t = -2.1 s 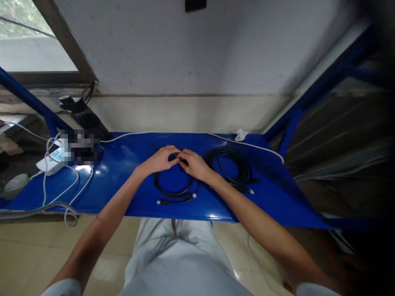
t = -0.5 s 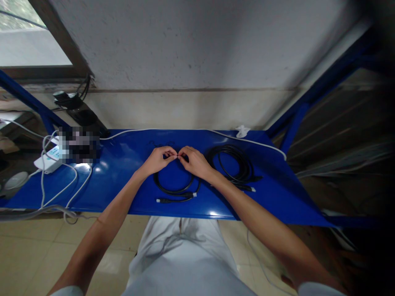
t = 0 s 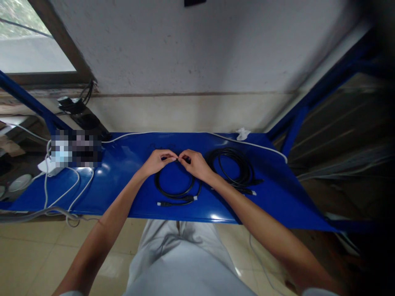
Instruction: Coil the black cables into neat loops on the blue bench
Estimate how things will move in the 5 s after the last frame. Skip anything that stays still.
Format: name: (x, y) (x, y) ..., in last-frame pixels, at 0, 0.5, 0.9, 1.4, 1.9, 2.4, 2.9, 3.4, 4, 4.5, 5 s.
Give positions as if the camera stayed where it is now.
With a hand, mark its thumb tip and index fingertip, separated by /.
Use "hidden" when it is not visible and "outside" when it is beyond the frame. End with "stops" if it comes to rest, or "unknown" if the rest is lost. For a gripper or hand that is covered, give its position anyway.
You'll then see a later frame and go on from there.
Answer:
black cable: (176, 182) (176, 181) (176, 182) (176, 182) (177, 181) (168, 182) (136, 175) stops
left hand: (178, 159)/(178, 158) (180, 161)/(179, 159) (180, 160)/(181, 160) (179, 160)/(178, 162) (178, 163)/(177, 165) (163, 167)/(166, 168) (128, 162)/(131, 160) (98, 157)/(97, 151) (96, 159)/(94, 151) (98, 174)/(99, 167) (99, 176)/(101, 173)
right hand: (180, 158)/(178, 160) (181, 158)/(178, 161) (179, 158)/(181, 160) (180, 160)/(179, 161) (181, 158)/(179, 160) (191, 155)/(189, 155) (229, 186)/(226, 180) (237, 178)/(234, 174) (238, 177)/(238, 174) (224, 177)/(231, 182) (221, 178)/(228, 179)

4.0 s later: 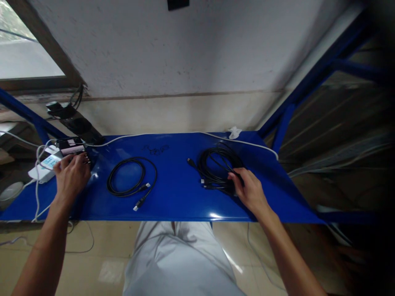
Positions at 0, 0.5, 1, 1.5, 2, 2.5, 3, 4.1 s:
black cable: (219, 167) (218, 167) (219, 166) (236, 135) (213, 134) (212, 143) (231, 79) (186, 153)
left hand: (89, 164)/(87, 155) (91, 179)/(92, 172) (92, 181)/(95, 178) (95, 176)/(97, 172) (76, 170)/(76, 160) (123, 173)/(127, 169) (190, 177)/(187, 158) (188, 182)/(189, 178)
right hand: (230, 176)/(230, 173) (216, 177)/(223, 180) (214, 178)/(221, 178) (233, 142)/(240, 144) (199, 149)/(211, 150) (213, 143)/(219, 142) (273, 82)/(272, 72) (182, 181)/(186, 173)

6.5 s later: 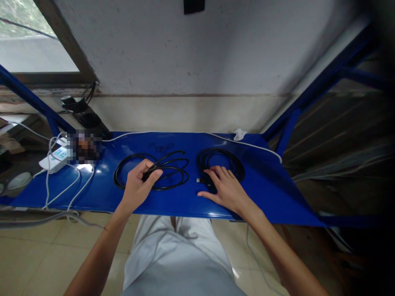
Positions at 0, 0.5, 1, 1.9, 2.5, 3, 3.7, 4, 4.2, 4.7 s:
black cable: (165, 171) (193, 182) (191, 179) (188, 176) (186, 175) (187, 175) (189, 173) stops
black cable: (220, 169) (239, 157) stops
small black twist tie: hidden hidden (177, 147) (184, 150) (187, 156) (186, 157) (190, 153) stops
left hand: (161, 170)/(154, 176) (197, 203)/(195, 198) (192, 202)/(189, 195) (188, 201)/(182, 193) (185, 162)/(184, 156) (185, 158)/(185, 157) (181, 156)/(190, 155) stops
right hand: (199, 189)/(204, 171) (222, 166)/(227, 160) (180, 147)/(178, 143) (184, 148)/(185, 148) (188, 157)/(186, 156) (189, 158)/(186, 158) (191, 153)/(189, 156) (193, 149)/(193, 155) (193, 148)/(193, 153) (194, 152)/(193, 155)

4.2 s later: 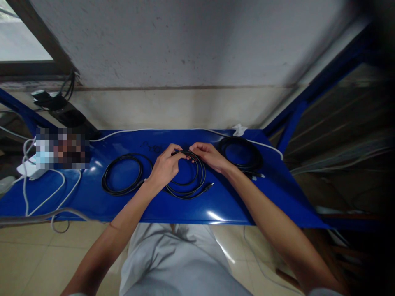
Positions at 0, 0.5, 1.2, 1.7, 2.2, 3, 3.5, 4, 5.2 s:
left hand: (176, 156)/(187, 158) (178, 156)/(189, 155) (186, 157)/(188, 158) (184, 156)/(186, 157) (185, 156)/(187, 156) (183, 155)/(185, 157) stops
right hand: (189, 148)/(190, 153) (190, 152)/(190, 155) (190, 149)/(190, 154) (186, 150)/(188, 154) (185, 153)/(184, 152) (182, 158)/(183, 157) (184, 155)/(183, 155) (184, 154)/(186, 154) (183, 161)/(183, 156)

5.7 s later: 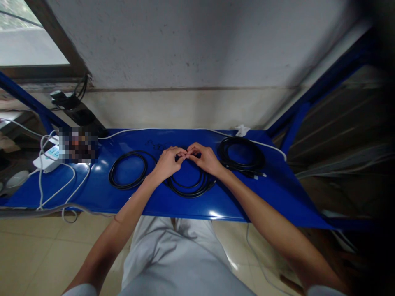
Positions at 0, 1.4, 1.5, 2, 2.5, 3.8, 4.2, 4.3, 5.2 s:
black cable: (189, 176) (189, 177) (190, 175) (167, 171) (173, 177) (130, 171) stops
black cable: (241, 156) (241, 156) (241, 156) (241, 156) (241, 156) (241, 156) (241, 156) (240, 156) (227, 154)
left hand: (185, 156)/(188, 155) (187, 155)/(188, 157) (187, 153)/(188, 155) (164, 147)/(162, 149) (169, 155)/(168, 156) (94, 158)/(93, 153) (92, 158)/(93, 156) (92, 159)/(93, 157) (99, 164)/(105, 159)
right hand: (186, 156)/(187, 153) (193, 197)/(196, 194) (193, 195)/(196, 192) (164, 204)/(169, 188) (172, 198)/(172, 196) (232, 170)/(234, 163) (238, 175)/(240, 163) (237, 172)/(237, 163) (232, 159)/(232, 156)

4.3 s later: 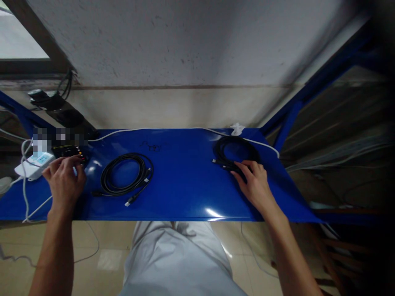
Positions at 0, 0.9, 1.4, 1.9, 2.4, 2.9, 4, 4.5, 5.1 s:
black cable: (236, 155) (224, 154) (186, 160) (180, 174) stops
small black twist tie: hidden hidden hidden hidden (143, 135) (162, 141) (179, 150) (177, 155) (179, 155)
left hand: (82, 164)/(84, 162) (90, 169)/(97, 164) (108, 154)/(109, 150) (144, 143)/(148, 139) (140, 137)/(144, 136) (159, 139)/(161, 140) (177, 153)/(178, 149) (177, 156)/(176, 154) (176, 162)/(175, 157)
right hand: (233, 171)/(233, 163) (229, 159)/(229, 155) (183, 176)/(187, 169) (173, 171)/(181, 170) (183, 156)/(181, 153) (181, 159)/(179, 157) (182, 150)/(179, 151) (180, 157)/(175, 158) (185, 152)/(182, 154)

